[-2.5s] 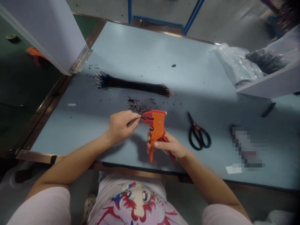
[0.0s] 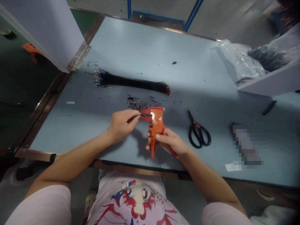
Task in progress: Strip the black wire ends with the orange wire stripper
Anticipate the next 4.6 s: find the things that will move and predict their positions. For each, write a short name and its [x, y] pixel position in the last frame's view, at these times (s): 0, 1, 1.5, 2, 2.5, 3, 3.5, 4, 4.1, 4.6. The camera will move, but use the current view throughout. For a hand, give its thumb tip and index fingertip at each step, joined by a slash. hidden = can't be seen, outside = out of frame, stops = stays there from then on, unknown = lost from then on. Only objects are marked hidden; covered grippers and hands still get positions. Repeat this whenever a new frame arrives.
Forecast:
orange wire stripper: [157, 125] [158, 126] [159, 124] [170, 116] [160, 123] [158, 126] [158, 125] [159, 125] [159, 124] [165, 118]
short black wire: [135, 116] [136, 118] [135, 118] [128, 109] [132, 114] [135, 118] [135, 118] [135, 119] [135, 118] [129, 110]
left hand: [139, 117]/[141, 116] [139, 119]/[139, 121] [139, 118]/[140, 120] [131, 108]/[133, 108] [135, 115]/[136, 115] [138, 118]/[140, 119] [138, 118]/[139, 120] [138, 118]/[139, 121] [138, 118]/[139, 120] [132, 110]/[134, 109]
right hand: [155, 136]/[149, 136] [153, 141]/[155, 143] [153, 136]/[160, 145] [167, 126]/[162, 125] [158, 139]/[152, 134] [155, 139]/[151, 139] [153, 138]/[152, 141] [154, 136]/[158, 144] [154, 134]/[159, 144] [164, 127]/[159, 127]

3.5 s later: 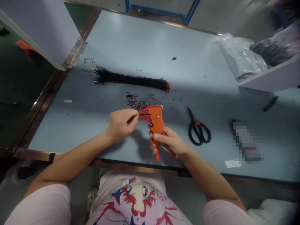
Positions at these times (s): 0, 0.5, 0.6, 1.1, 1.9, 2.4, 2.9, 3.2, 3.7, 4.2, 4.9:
orange wire stripper: [157, 123] [158, 123] [158, 122] [165, 116] [158, 121] [158, 122] [158, 123] [159, 121] [171, 112] [162, 120] [162, 117]
short black wire: [134, 116] [134, 117] [134, 116] [128, 108] [133, 113] [134, 115] [134, 116] [134, 115] [127, 105] [128, 106] [126, 103]
left hand: [137, 116]/[138, 118] [137, 116]/[138, 119] [137, 116]/[138, 118] [130, 107]/[133, 107] [138, 114]/[138, 114] [139, 115]/[140, 115] [137, 116]/[139, 118] [138, 115]/[139, 117] [129, 105]/[132, 105] [131, 107]/[133, 106] [129, 105]/[129, 105]
right hand: [153, 136]/[152, 139] [153, 134]/[157, 142] [153, 132]/[158, 141] [163, 125]/[158, 125] [153, 137]/[149, 133] [152, 137]/[150, 137] [152, 136]/[153, 142] [154, 131]/[158, 141] [169, 119]/[163, 120] [157, 133]/[155, 127] [166, 120]/[153, 127]

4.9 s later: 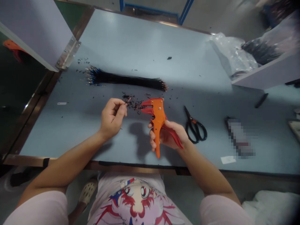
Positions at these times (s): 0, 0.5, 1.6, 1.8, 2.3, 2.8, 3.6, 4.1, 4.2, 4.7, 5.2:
orange wire stripper: [159, 117] [156, 116] [154, 124] [154, 124] [154, 123] [151, 121] [129, 147] [158, 106] [161, 110] [152, 117] [152, 118]
short black wire: [122, 104] [128, 111] [138, 123] [138, 123] [138, 124] [135, 123] [103, 90] [118, 98] [120, 100] [127, 108] [130, 112]
left hand: [125, 106]/[125, 106] [131, 112]/[134, 110] [144, 124]/[147, 123] [145, 125]/[148, 124] [146, 126]/[149, 123] [146, 123]/[148, 119] [109, 88]/[108, 90] [120, 99]/[120, 99] [122, 101]/[122, 101] [130, 108]/[131, 108] [133, 111]/[135, 111]
right hand: [163, 120]/[150, 127] [156, 120]/[145, 118] [156, 136]/[147, 135] [155, 136]/[148, 136] [154, 135]/[150, 137] [150, 127]/[150, 135] [137, 159]/[130, 155] [155, 117]/[150, 111] [157, 122]/[151, 115] [151, 125]/[145, 128] [151, 126]/[145, 129]

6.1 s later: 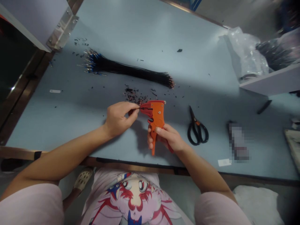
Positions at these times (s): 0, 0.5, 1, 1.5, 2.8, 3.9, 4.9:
short black wire: [135, 109] [134, 110] [134, 110] [133, 109] [134, 109] [134, 110] [126, 100]
left hand: [137, 110]/[139, 109] [137, 110]/[139, 110] [137, 111]/[138, 112] [135, 108]/[138, 108] [137, 109]/[139, 108] [137, 111]/[138, 112] [129, 102]/[130, 103]
right hand: [156, 129]/[150, 132] [155, 128]/[149, 131] [154, 128]/[151, 133] [161, 122]/[156, 130] [158, 128]/[148, 131] [158, 127]/[152, 135] [159, 131]/[159, 124]

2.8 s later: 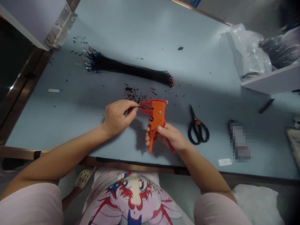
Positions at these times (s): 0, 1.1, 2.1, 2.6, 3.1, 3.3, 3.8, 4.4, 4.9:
orange wire stripper: [158, 118] [159, 119] [161, 118] [164, 122] [172, 123] [171, 123] [165, 122] [159, 122] [162, 118]
short black wire: [133, 108] [134, 110] [126, 99] [123, 97] [131, 117] [133, 121] [134, 120] [132, 115] [133, 115]
left hand: [136, 108]/[139, 107] [136, 110]/[138, 111] [128, 101]/[130, 102] [126, 98]/[127, 99] [133, 116]/[136, 116] [135, 120]/[138, 122] [138, 120]/[138, 124] [136, 115]/[135, 119] [134, 115]/[134, 118]
right hand: [157, 127]/[148, 131] [158, 126]/[152, 134] [159, 131]/[159, 123] [166, 130]/[162, 129] [176, 138]/[162, 130] [170, 138]/[162, 129] [163, 136]/[160, 127] [156, 136]/[154, 126] [159, 131]/[156, 122]

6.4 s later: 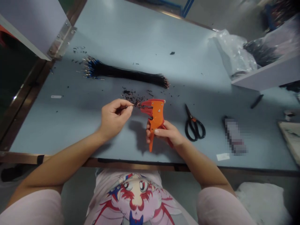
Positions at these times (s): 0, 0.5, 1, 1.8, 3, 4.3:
short black wire: [128, 106] [133, 111] stops
left hand: [132, 108]/[133, 108] [136, 112]/[137, 113] [135, 113]/[137, 114] [133, 111]/[135, 112] [136, 111]/[138, 112] [135, 113]/[137, 114]
right hand: [154, 132]/[148, 128] [153, 135]/[150, 132] [154, 130]/[151, 131] [151, 124]/[156, 133] [154, 130]/[149, 132] [150, 132]/[154, 136]

